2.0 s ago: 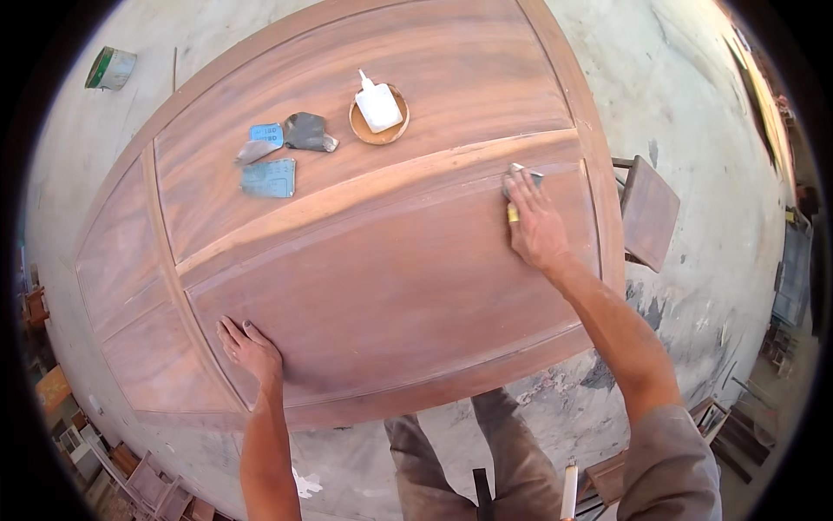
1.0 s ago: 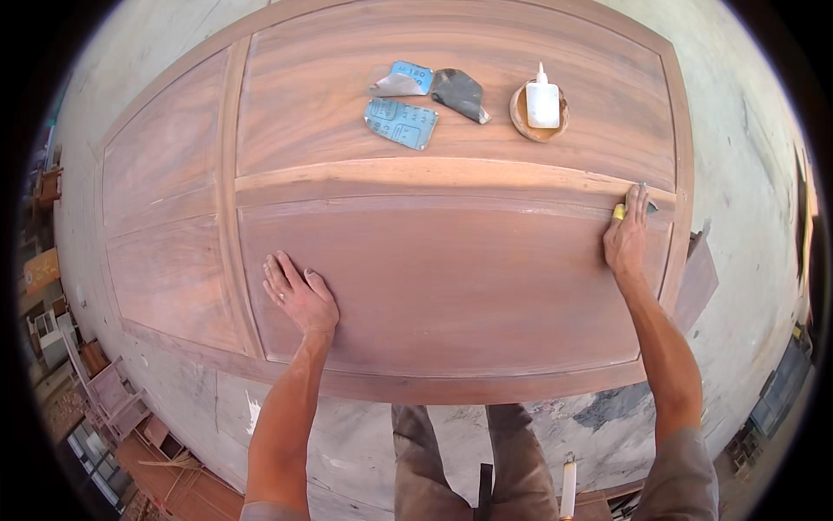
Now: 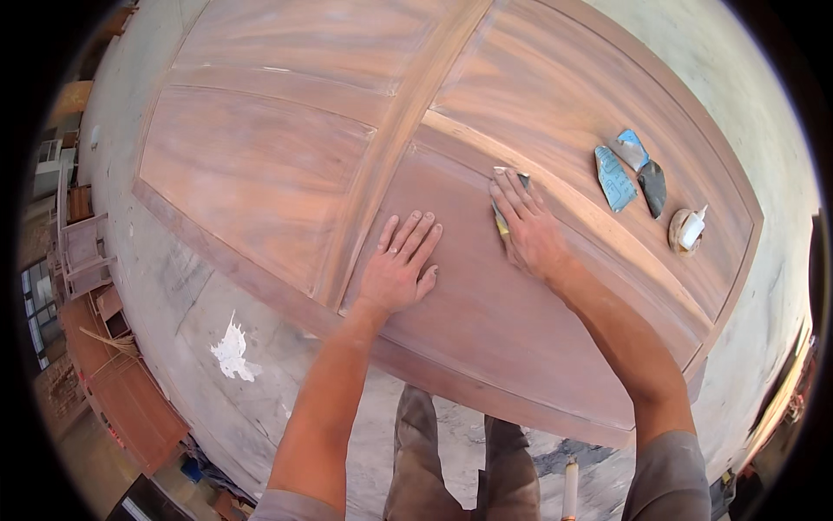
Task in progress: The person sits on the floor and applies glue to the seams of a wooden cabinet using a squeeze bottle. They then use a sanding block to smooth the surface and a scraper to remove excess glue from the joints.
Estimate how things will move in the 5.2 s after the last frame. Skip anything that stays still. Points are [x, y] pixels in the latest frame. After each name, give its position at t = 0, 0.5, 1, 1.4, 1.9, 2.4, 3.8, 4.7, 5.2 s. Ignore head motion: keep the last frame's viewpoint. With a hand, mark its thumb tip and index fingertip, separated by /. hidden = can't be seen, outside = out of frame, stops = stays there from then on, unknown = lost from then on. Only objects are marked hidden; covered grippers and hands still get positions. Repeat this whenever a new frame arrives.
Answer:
folded blue sandpaper: [513, 181] [457, 158] [447, 148] [473, 160] [445, 135] [487, 162] [463, 335] [423, 334] [425, 349]
left hand: [431, 264]/[438, 223] [429, 269]/[434, 230] [430, 263]/[434, 224] [432, 264]/[437, 225] [430, 264]/[437, 225] [427, 260]/[437, 221] [426, 249]/[437, 217] [295, 285]/[276, 265] [295, 288]/[275, 268]
right hand: [510, 224]/[494, 181] [466, 202]/[446, 161] [444, 190]/[428, 150] [468, 200]/[450, 159] [437, 178]/[427, 134] [483, 213]/[483, 163] [463, 374]/[460, 339] [423, 371]/[408, 336] [409, 378]/[400, 346]

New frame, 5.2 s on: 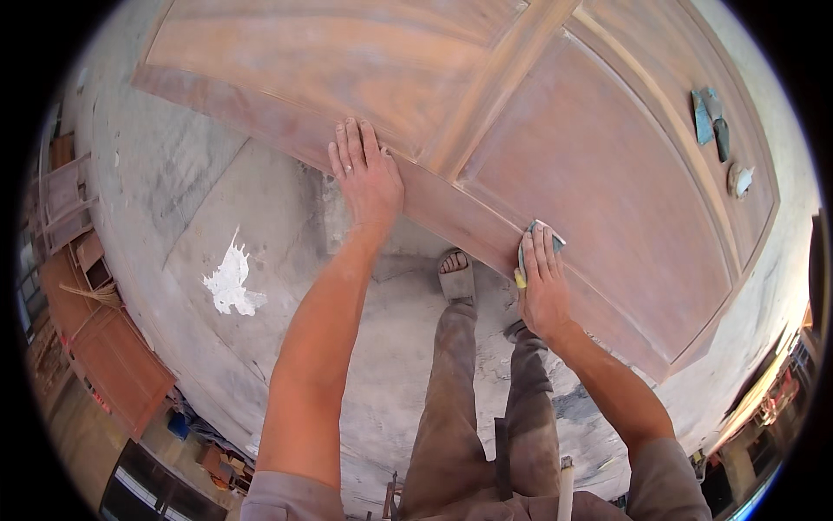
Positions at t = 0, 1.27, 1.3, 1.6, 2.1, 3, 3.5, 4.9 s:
folded blue sandpaper: [545, 240] [507, 84] [530, 51] [546, 44] [527, 73] [585, 224] [645, 261] [660, 261]
left hand: [384, 152]/[364, 122] [384, 141]/[361, 108] [383, 136]/[360, 103] [380, 144]/[360, 110] [378, 141]/[362, 104] [371, 138]/[358, 105] [619, 245]/[642, 219] [712, 291]/[728, 276]
right hand: [517, 277]/[518, 234] [479, 159]/[467, 116] [492, 129]/[482, 88] [536, 74]/[528, 32] [518, 110]/[509, 67] [572, 261]/[588, 229] [609, 351]/[629, 336] [647, 274]/[645, 268]

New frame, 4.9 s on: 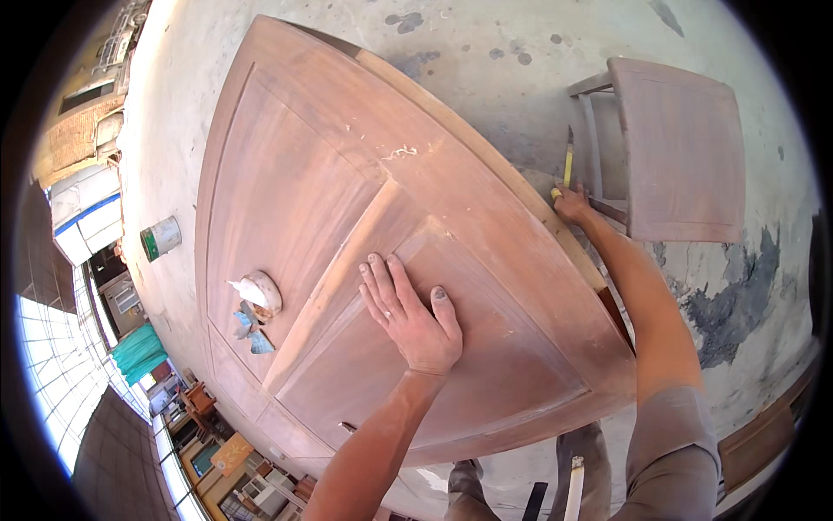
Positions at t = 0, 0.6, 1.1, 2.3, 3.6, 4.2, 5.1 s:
folded blue sandpaper: [349, 427] [349, 427] [349, 427] [357, 434] [305, 451] stops
yellow-handled scraper knife: [569, 162] hidden hidden [298, 378] [303, 377] [305, 384] [290, 403]
lit white cigarette: [575, 488] [575, 488] [575, 488] hidden outside [294, 490] [428, 496]
left hand: [435, 291]/[390, 258] [445, 289]/[398, 254] [451, 277]/[399, 247] [376, 439]/[359, 433] outside outside/[254, 515] [404, 496]/[413, 498]
right hand: [557, 196]/[558, 182] [577, 185]/[577, 186] [614, 227]/[610, 226] [313, 378]/[290, 377] [315, 379]/[292, 375] [308, 381]/[299, 378] [295, 405]/[284, 398]

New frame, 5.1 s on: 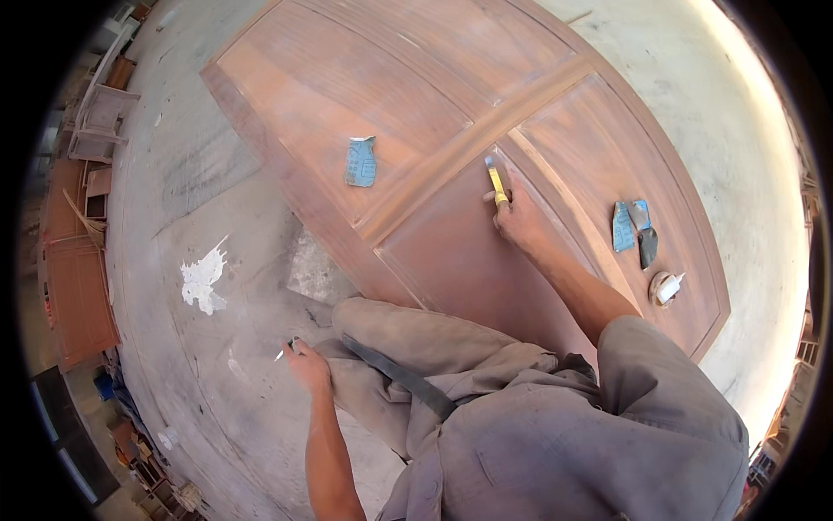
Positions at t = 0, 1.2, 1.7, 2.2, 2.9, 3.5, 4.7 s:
yellow-handled scraper knife: [495, 180] [439, 218] [433, 222] [433, 218] [392, 263] [451, 268] [519, 291]
right hand: [501, 198]/[501, 170] [446, 231]/[447, 203] [436, 238]/[439, 212] [428, 242]/[436, 212] [401, 270]/[390, 247] [468, 279]/[461, 268] [553, 243]/[548, 222]

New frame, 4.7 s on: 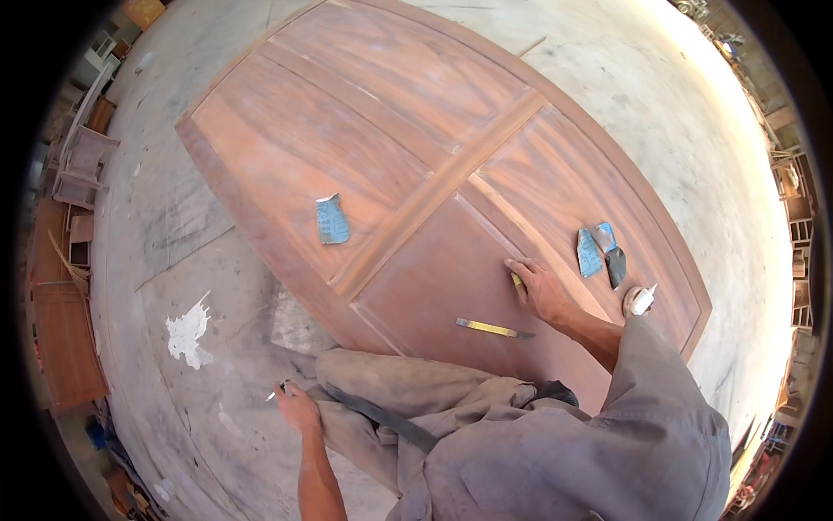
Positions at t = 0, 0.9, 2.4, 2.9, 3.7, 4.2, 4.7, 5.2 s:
white glue squeeze bottle: [642, 301] [644, 297] [552, 214] [563, 197] [485, 204] [485, 200] stops
small round brown bowl: [634, 303] [632, 300] [540, 222] [546, 212] stops
right hand: [518, 279]/[511, 260] [625, 308]/[631, 303] [550, 219]/[567, 204] [558, 203]/[569, 194] [490, 209]/[492, 194] [488, 201]/[492, 187] [486, 195]/[489, 187] [484, 194]/[487, 187]

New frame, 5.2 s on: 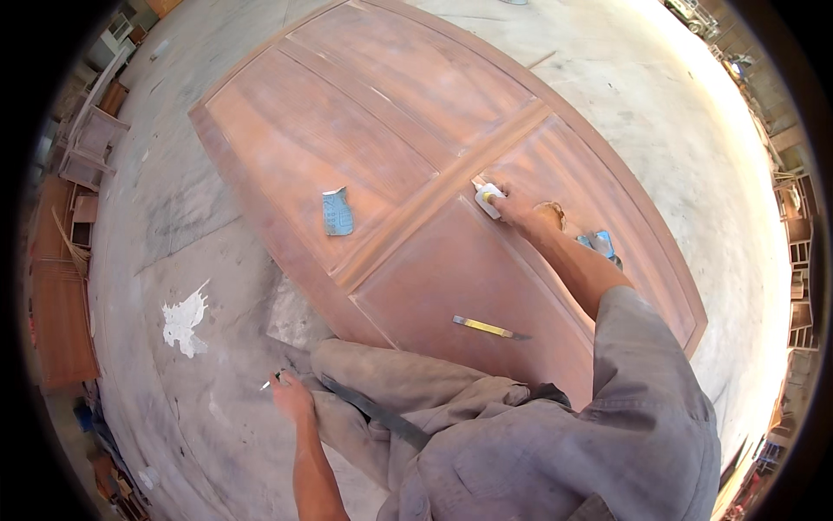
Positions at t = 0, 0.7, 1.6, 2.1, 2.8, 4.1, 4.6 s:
white glue squeeze bottle: [489, 199] [489, 199] [493, 195] [484, 197] [371, 322] [326, 442] [330, 447]
yellow-handled scraper knife: [488, 328] [488, 328] [488, 328] [488, 328] hidden [479, 319] [345, 385]
lit white cigarette: [268, 383] [268, 384] [269, 384] [266, 383] [532, 477] [552, 494] [552, 494]
left hand: [284, 370]/[269, 370] [286, 371]/[271, 372] [285, 371]/[271, 373] [285, 373]/[271, 373] outside [321, 439]/[309, 429] [319, 442]/[311, 434]
right hand: [489, 198]/[492, 192] [488, 199]/[492, 193] [491, 196]/[496, 186] [487, 205]/[483, 188] [385, 327]/[372, 309] [498, 326]/[496, 315] [379, 382]/[343, 381]

